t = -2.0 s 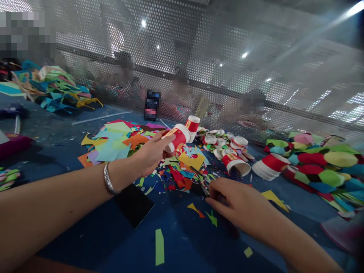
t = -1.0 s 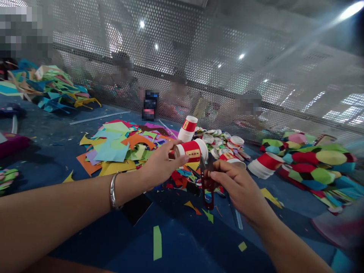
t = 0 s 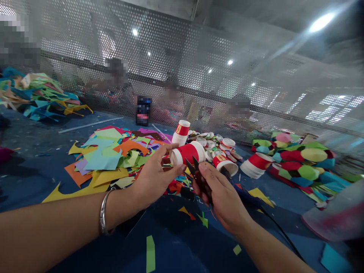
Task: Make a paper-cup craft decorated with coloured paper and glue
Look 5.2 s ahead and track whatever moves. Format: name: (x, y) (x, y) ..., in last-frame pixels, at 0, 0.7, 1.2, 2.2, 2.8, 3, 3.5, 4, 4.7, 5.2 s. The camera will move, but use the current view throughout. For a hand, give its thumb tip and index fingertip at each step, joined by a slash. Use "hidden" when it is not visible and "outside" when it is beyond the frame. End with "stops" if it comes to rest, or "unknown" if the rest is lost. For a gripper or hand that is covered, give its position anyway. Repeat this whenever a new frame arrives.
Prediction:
small dark-handled scissors: (198, 176) (195, 179) (194, 179) (191, 179) (191, 178) (191, 179) (191, 178) (192, 180) stops
left hand: (185, 165)/(180, 147) (186, 166)/(178, 148) (184, 166)/(174, 151) (181, 166)/(171, 151) (181, 165)/(171, 150) (181, 165)/(171, 150) (179, 166)/(172, 150) (177, 170)/(177, 156) (185, 173)/(183, 156) (186, 174)/(181, 159)
right hand: (200, 164)/(196, 180) (194, 168)/(193, 186) (194, 168)/(189, 182) (191, 170)/(189, 184) (190, 169)/(189, 183) (191, 169)/(188, 182) (191, 169)/(190, 184) (192, 170)/(192, 186) (194, 166)/(191, 181) (195, 166)/(196, 185)

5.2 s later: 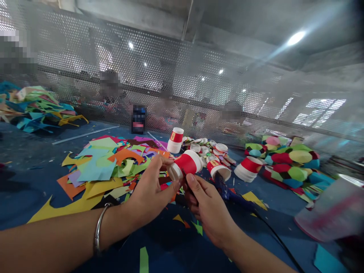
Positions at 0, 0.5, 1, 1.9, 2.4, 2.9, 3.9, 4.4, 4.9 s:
left hand: (178, 181)/(174, 166) (180, 172)/(176, 161) (182, 172)/(184, 170) (185, 177)/(181, 153) (183, 178)/(179, 152) (183, 177)/(181, 153) (185, 168)/(186, 170) (184, 169)/(185, 172) (181, 168)/(182, 159)

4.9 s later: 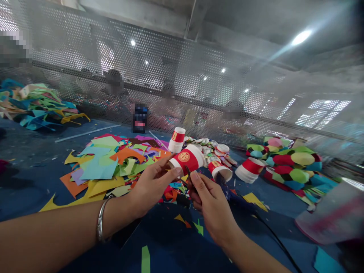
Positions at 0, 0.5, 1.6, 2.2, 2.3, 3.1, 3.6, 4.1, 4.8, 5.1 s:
red and white paper cup: (188, 159) (186, 159) (190, 165) stops
left hand: (183, 169)/(184, 160) (183, 169)/(179, 151) (183, 178)/(183, 155) (185, 179)/(182, 156) (186, 179)/(183, 156) (185, 173)/(186, 167) (184, 181)/(186, 160) (185, 172)/(186, 171) (184, 171)/(181, 157) (186, 174)/(188, 169)

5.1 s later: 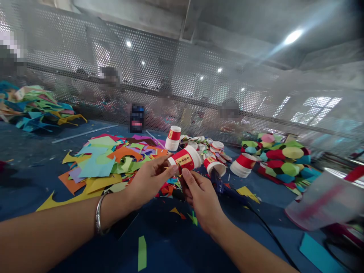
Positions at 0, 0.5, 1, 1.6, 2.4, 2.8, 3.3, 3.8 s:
left hand: (179, 168)/(182, 164) (179, 174)/(178, 154) (179, 169)/(180, 167) (179, 169)/(180, 165) (179, 166)/(180, 170) (178, 164)/(179, 166) (177, 166)/(173, 149) (177, 173)/(176, 153)

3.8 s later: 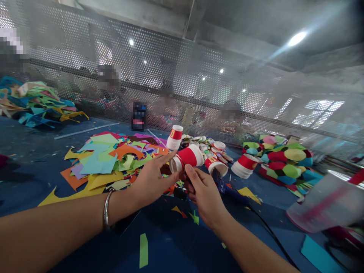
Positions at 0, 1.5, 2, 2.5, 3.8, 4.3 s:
red and white paper cup: (187, 159) (183, 149) stops
left hand: (180, 171)/(178, 151) (180, 162)/(178, 165) (181, 166)/(182, 170) (182, 166)/(183, 171) (182, 171)/(185, 162) (182, 171)/(182, 155)

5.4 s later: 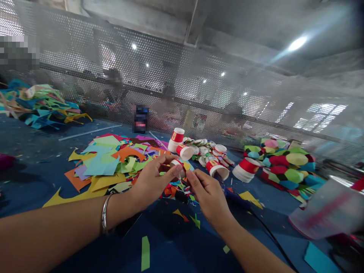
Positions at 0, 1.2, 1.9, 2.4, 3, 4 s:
white paper cup base with red edge: (178, 168) (177, 164) (177, 166) (174, 160) (175, 161) (180, 169)
left hand: (183, 167)/(181, 161) (183, 168)/(175, 155) (183, 171)/(175, 157) (181, 167)/(174, 155) (180, 166)/(174, 153) (185, 176)/(180, 162)

